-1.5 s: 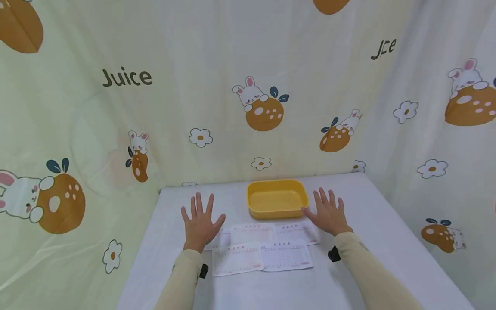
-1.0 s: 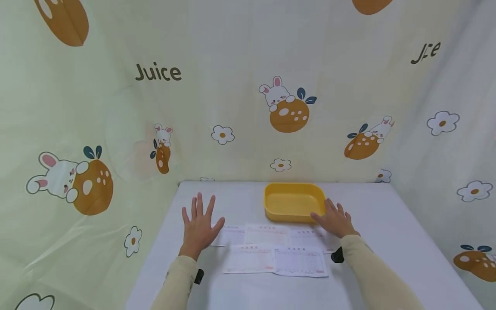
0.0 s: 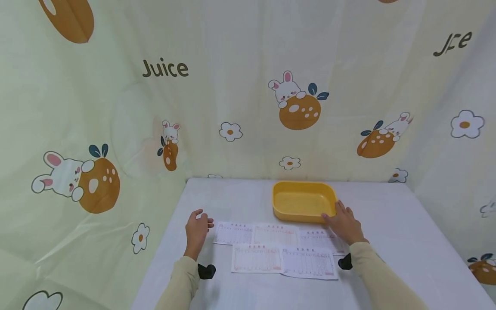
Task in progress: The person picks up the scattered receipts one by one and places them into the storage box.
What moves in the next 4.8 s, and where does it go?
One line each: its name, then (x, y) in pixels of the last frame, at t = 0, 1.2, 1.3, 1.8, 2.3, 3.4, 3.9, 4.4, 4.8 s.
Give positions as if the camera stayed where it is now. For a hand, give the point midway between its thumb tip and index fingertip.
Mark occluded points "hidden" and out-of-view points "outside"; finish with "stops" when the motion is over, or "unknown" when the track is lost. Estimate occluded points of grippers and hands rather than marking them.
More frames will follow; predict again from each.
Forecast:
white receipt with dark print: (233, 233) (234, 234) (233, 234) (236, 233) (230, 228) (229, 201) (272, 183) (305, 185) (307, 185)
left hand: (215, 209) (231, 223) (230, 224) (228, 220) (219, 215) (216, 189) (259, 171) (291, 171) (294, 173)

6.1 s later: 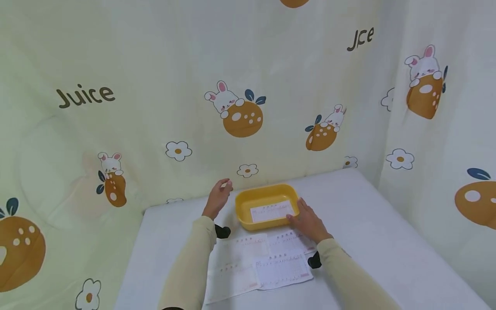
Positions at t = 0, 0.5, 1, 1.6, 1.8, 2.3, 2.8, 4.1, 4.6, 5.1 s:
white receipt with red print: (231, 281) (231, 281) (231, 281) (228, 276) (225, 269) (219, 261) (203, 257) (243, 188) (269, 185) (270, 189)
left hand: (239, 180) (208, 208) (210, 258) (212, 265) (210, 262) (204, 258) (189, 248) (228, 184) (254, 179) (256, 181)

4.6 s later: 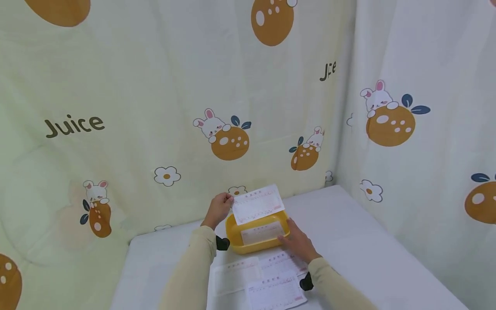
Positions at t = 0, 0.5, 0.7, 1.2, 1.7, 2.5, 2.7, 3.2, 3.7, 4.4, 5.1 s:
white receipt with red print: (257, 204) (259, 207) (258, 213) (261, 227) stops
white receipt with red print: (236, 276) (236, 276) (236, 276) (236, 276) (236, 276) (236, 276) (236, 276) (235, 270) (225, 266) (218, 251) (229, 216)
left hand: (242, 198) (245, 200) (245, 204) (237, 210) (219, 230) (219, 256) (223, 259) (222, 263) (211, 255) (203, 243) (212, 210)

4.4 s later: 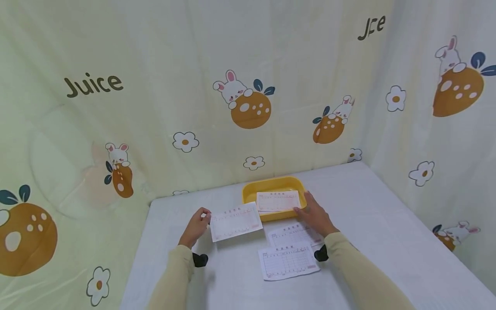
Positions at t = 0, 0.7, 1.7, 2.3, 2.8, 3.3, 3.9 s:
white receipt with red print: (236, 221) (247, 189) (261, 185) (272, 190) (281, 202) stops
left hand: (220, 212) (230, 182) (245, 178) (257, 184) (257, 183) (238, 191) (247, 226)

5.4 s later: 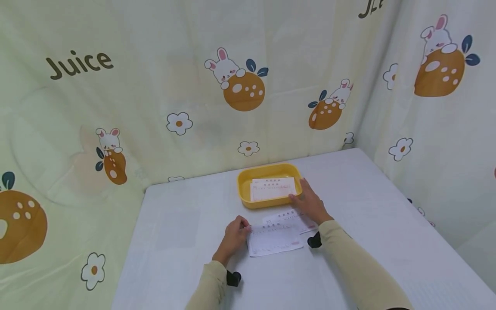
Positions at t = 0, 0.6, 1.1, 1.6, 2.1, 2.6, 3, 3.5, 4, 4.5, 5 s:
white receipt with dark print: (274, 238) (262, 225) (249, 202) (251, 171) (261, 158) (267, 164) (268, 169) (270, 175) (275, 190) stops
left hand: (257, 224) (245, 215) (232, 192) (233, 162) (241, 149) (249, 155) (251, 161) (253, 167) (255, 168) (245, 175) (226, 200)

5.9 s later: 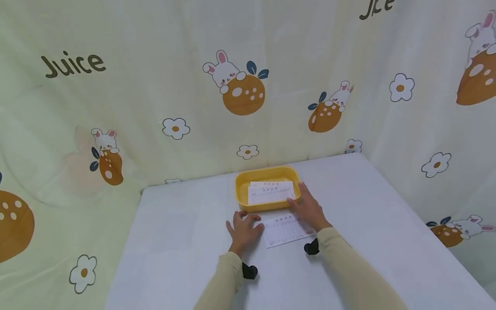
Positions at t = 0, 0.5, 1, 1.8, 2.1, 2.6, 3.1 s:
white receipt with dark print: (287, 230) (283, 226) (272, 220) (246, 210) (243, 204) (241, 183) (245, 169)
left hand: (269, 221) (269, 224) (254, 215) (228, 199) (226, 193) (224, 173) (228, 160)

